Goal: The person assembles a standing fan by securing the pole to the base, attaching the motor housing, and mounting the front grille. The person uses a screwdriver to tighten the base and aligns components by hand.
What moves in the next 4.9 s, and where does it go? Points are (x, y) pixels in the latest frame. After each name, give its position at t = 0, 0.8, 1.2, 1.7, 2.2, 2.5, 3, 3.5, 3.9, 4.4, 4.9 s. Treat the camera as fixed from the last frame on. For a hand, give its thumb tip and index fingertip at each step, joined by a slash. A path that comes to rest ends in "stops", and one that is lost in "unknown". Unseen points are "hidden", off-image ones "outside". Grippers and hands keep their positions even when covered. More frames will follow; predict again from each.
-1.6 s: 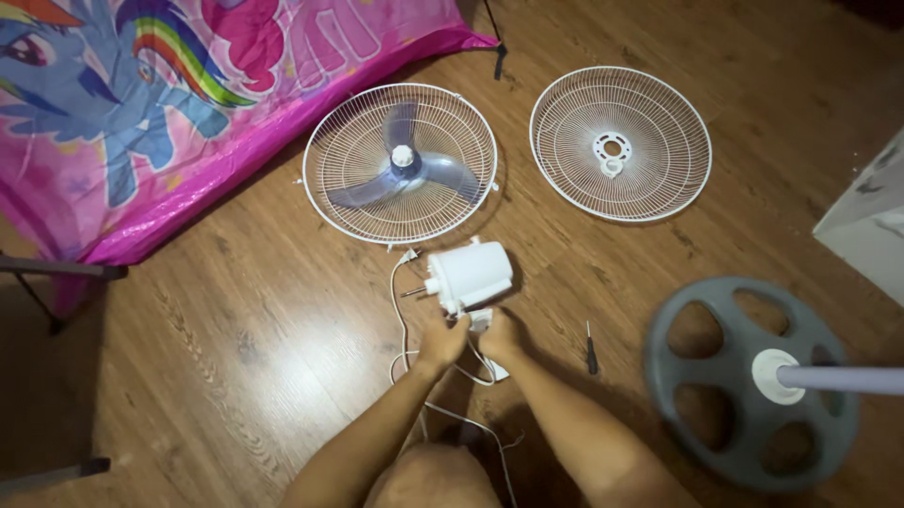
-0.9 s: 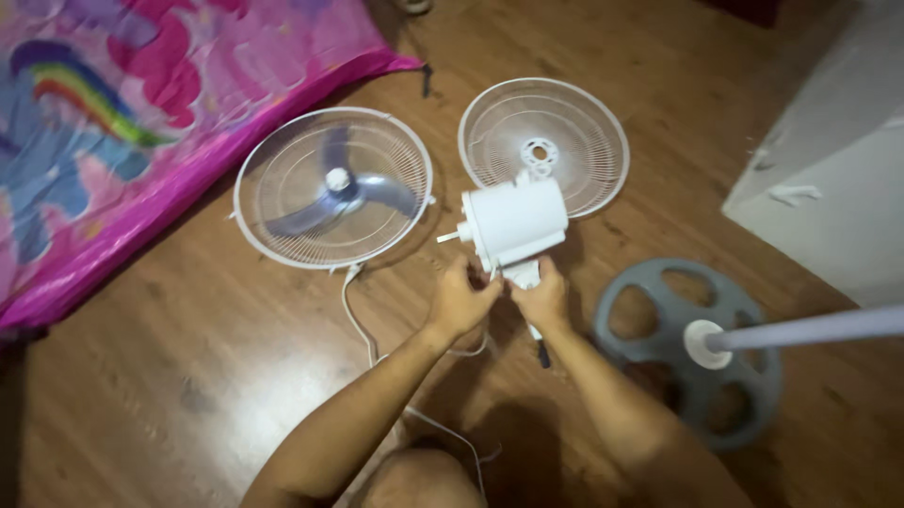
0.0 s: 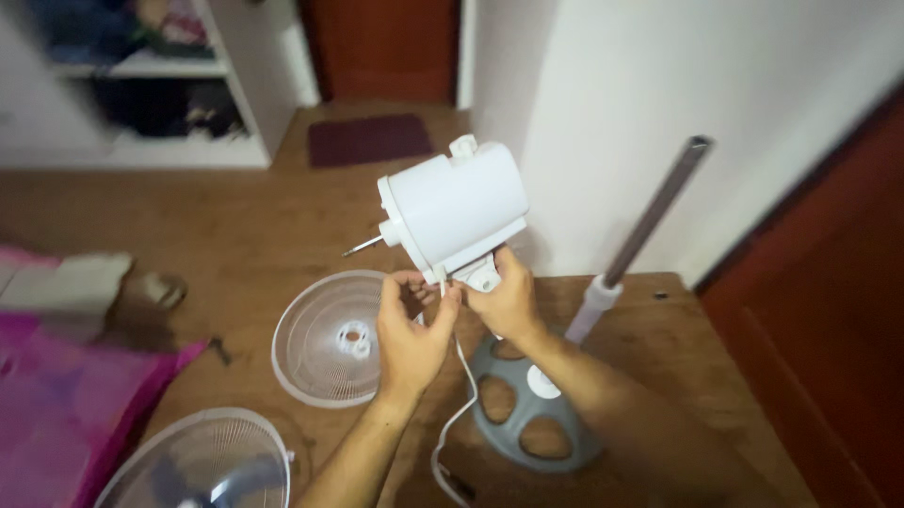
white fan motor housing: (455, 206) (781, 66) (862, 28) outside outside (804, 24) (788, 41) (753, 50) (727, 35) (738, 49) (748, 42)
left hand: (455, 292)/(430, 281) (703, 202)/(677, 152) (774, 187)/(781, 106) (774, 166)/(751, 77) (721, 173)/(691, 96) (719, 182)/(692, 108) (716, 193)/(686, 121) (712, 190)/(696, 144) (728, 166)/(715, 171) (727, 161)/(709, 174) (726, 157)/(702, 167)
right hand: (452, 283)/(475, 250) (670, 168)/(702, 123) (729, 126)/(741, 85) (742, 113)/(761, 63) (724, 117)/(742, 70) (716, 124)/(730, 83) (693, 144)/(696, 115) (692, 148)/(683, 121) (722, 147)/(687, 142) (705, 206)/(699, 165) (701, 177)/(668, 201)

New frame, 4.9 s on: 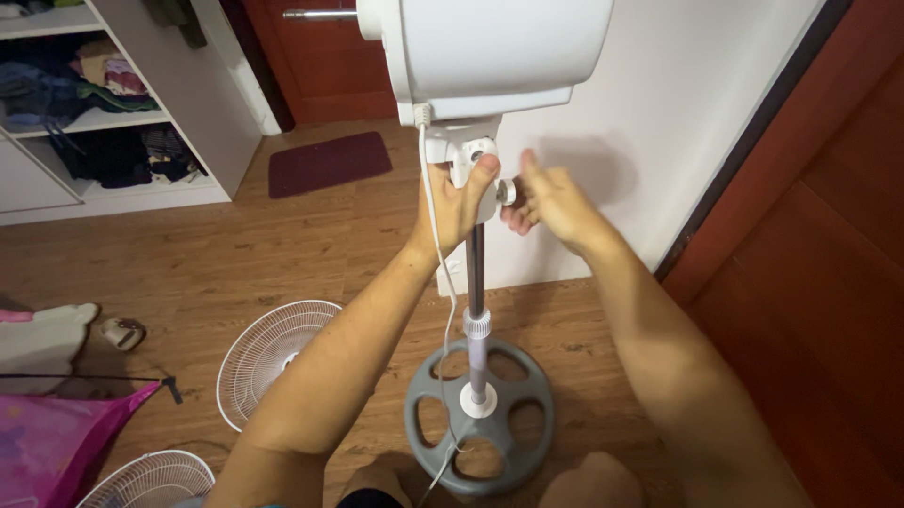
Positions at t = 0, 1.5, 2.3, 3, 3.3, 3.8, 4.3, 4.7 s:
white fan motor housing: (490, 51) (495, 34) (507, 25) (503, 23) (506, 25) (510, 24) (517, 14) (515, 17)
left hand: (493, 156)/(490, 166) (493, 158)/(491, 178) (498, 155)/(499, 179) (496, 155)/(495, 183) (497, 157)/(495, 188) (499, 158)/(504, 182) stops
right hand: (521, 171)/(505, 195) (526, 182)/(512, 167) (516, 196)/(506, 177) (511, 188)/(497, 199) (518, 201)/(507, 188) (516, 196)/(507, 187) (522, 202)/(514, 173) (524, 195)/(511, 196)

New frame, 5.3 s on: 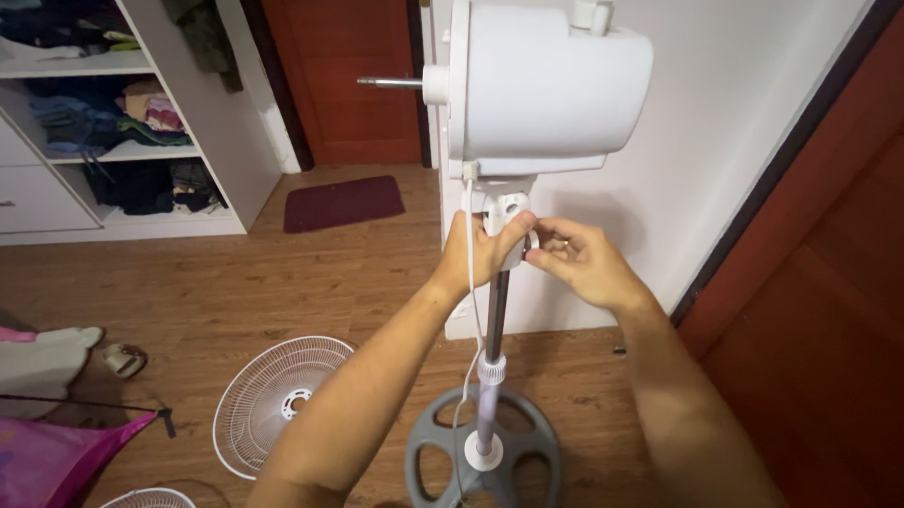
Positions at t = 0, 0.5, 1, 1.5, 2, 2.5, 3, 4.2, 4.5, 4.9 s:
white fan motor housing: (545, 85) (543, 85) (547, 84) (542, 89) (541, 90) (543, 95) (543, 90) (545, 99) (545, 110) (531, 134)
left hand: (529, 216)/(528, 224) (534, 219)/(529, 219) (533, 218)/(528, 223) (530, 217)/(525, 221) (529, 218)/(527, 226) (531, 218)/(521, 234) (529, 217)/(521, 229) (523, 249)/(517, 235) (525, 248)/(516, 238) (523, 257)/(512, 232)
right hand: (532, 255)/(527, 230) (536, 250)/(530, 230) (536, 236)/(525, 240) (530, 257)/(519, 231) (525, 253)/(525, 223) (534, 229)/(526, 231) (533, 213)/(520, 235) (533, 248)/(528, 231) (529, 246)/(521, 233) (532, 298)/(536, 269)

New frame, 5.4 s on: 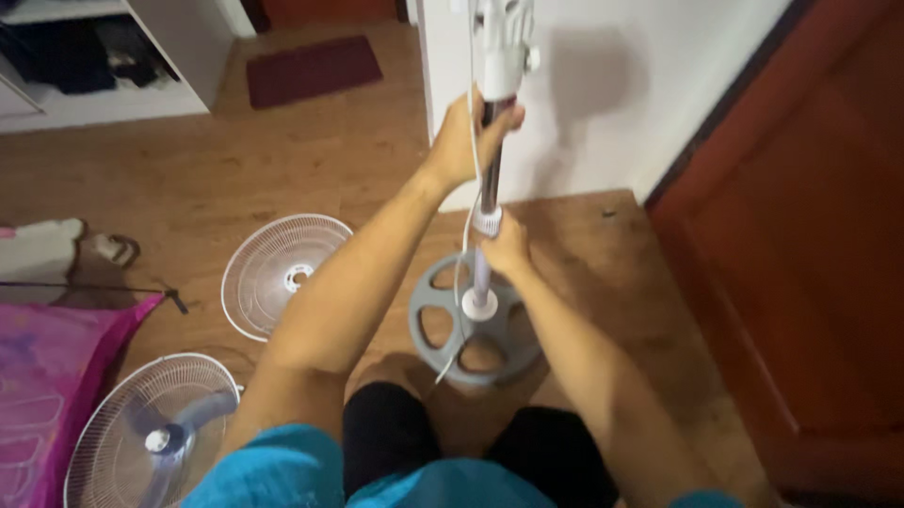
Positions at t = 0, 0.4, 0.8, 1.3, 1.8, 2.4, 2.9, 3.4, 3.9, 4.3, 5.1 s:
white fan motor housing: (506, 21) (500, 46) (491, 0) outside outside outside stops
fan stand pole with gray base: (483, 265) (480, 255) (477, 251) (482, 243) (484, 244) (497, 246) stops
white rear fan grille: (291, 277) (291, 277) (291, 277) (291, 277) (291, 277) (291, 277) (291, 277) (291, 277) (291, 277) (282, 264) (275, 190)
white plastic grille lock nut: hidden (308, 286) (308, 286) (308, 286) (308, 286) (308, 286) (308, 286) (308, 286) (304, 280) (302, 306) (262, 312)
left hand: (519, 109)/(507, 105) (524, 96)/(508, 96) (521, 95)/(503, 96) (525, 86)/(512, 89) (523, 88)/(505, 86) (401, 214)/(391, 208) (317, 332)/(318, 339) (316, 292)/(288, 288) (319, 281)/(299, 270) (303, 299)/(298, 296) (262, 290)/(265, 290)
right hand: (480, 234)/(485, 214) (479, 231)/(480, 211) (485, 230)/(482, 214) (469, 215)/(479, 202) (481, 226)/(480, 213) (565, 200)/(571, 190) (523, 335)/(524, 332) (469, 370)/(471, 369) (377, 342)/(378, 345) (335, 316)/(338, 319) (358, 261)/(359, 251)

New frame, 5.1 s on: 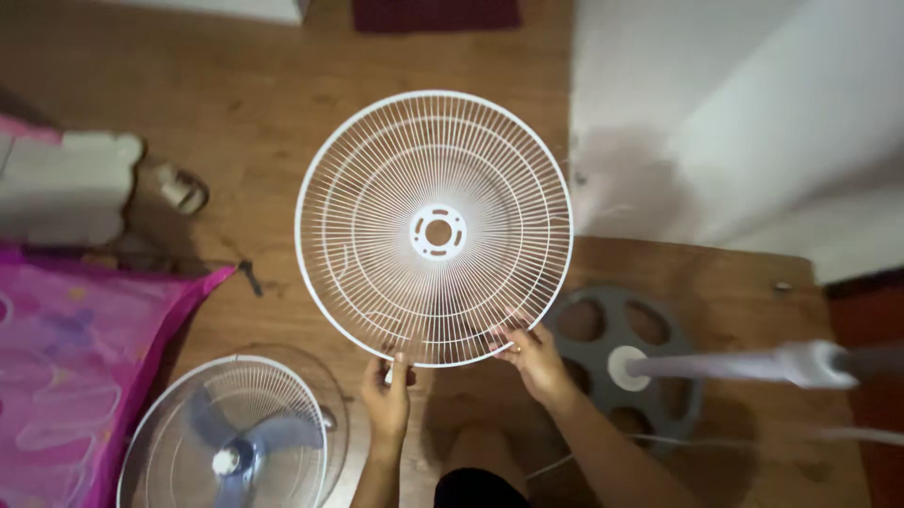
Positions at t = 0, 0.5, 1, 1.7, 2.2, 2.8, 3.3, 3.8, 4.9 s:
white rear fan grille: (436, 230) (537, 161) (591, 278) outside hidden hidden hidden hidden hidden
left hand: (399, 356)/(397, 348) (432, 365)/(443, 357) (359, 457)/(359, 413) unknown
right hand: (513, 332)/(510, 312) (616, 404)/(610, 351) outside unknown

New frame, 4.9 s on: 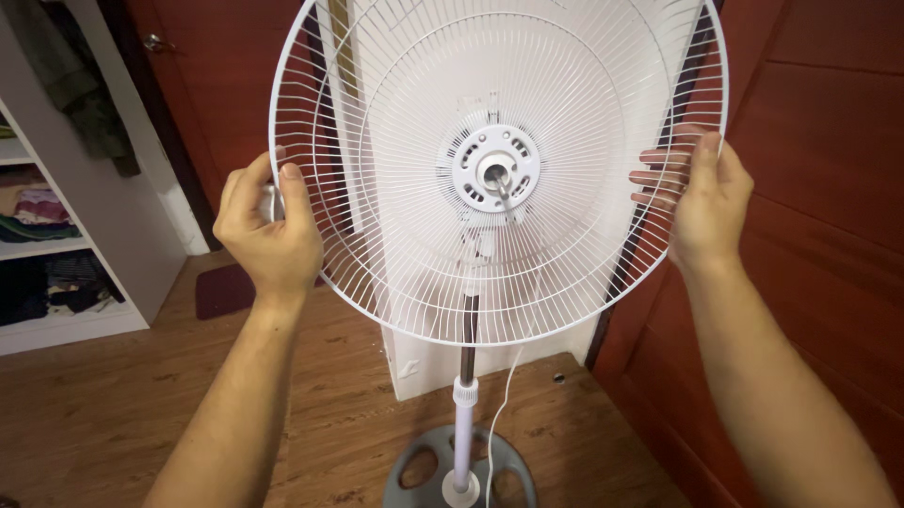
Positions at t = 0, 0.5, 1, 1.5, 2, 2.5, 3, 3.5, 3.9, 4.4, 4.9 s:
white plastic grille lock nut: (270, 203) (272, 206) (274, 199) (266, 197) (272, 192) (270, 185) (274, 177) (268, 174) (259, 179) (264, 178) (275, 182)
left hand: (288, 165)/(284, 152) (291, 169)/(284, 160) (295, 165)/(292, 157) (289, 162)/(283, 155) (294, 158)/(291, 154) (290, 154)/(285, 148) (292, 147)/(288, 139) (290, 144)/(285, 140) (279, 147)/(280, 143) (285, 145)/(283, 140) (299, 151)/(294, 140)
right hand: (713, 132)/(672, 132) (654, 156)/(698, 128) (601, 179)/(656, 110) (475, 198)/(500, 164) (476, 190)/(503, 158) (616, 265)/(688, 243) (573, 277)/(585, 261) (575, 257)/(576, 257) (580, 259)/(584, 257) stops

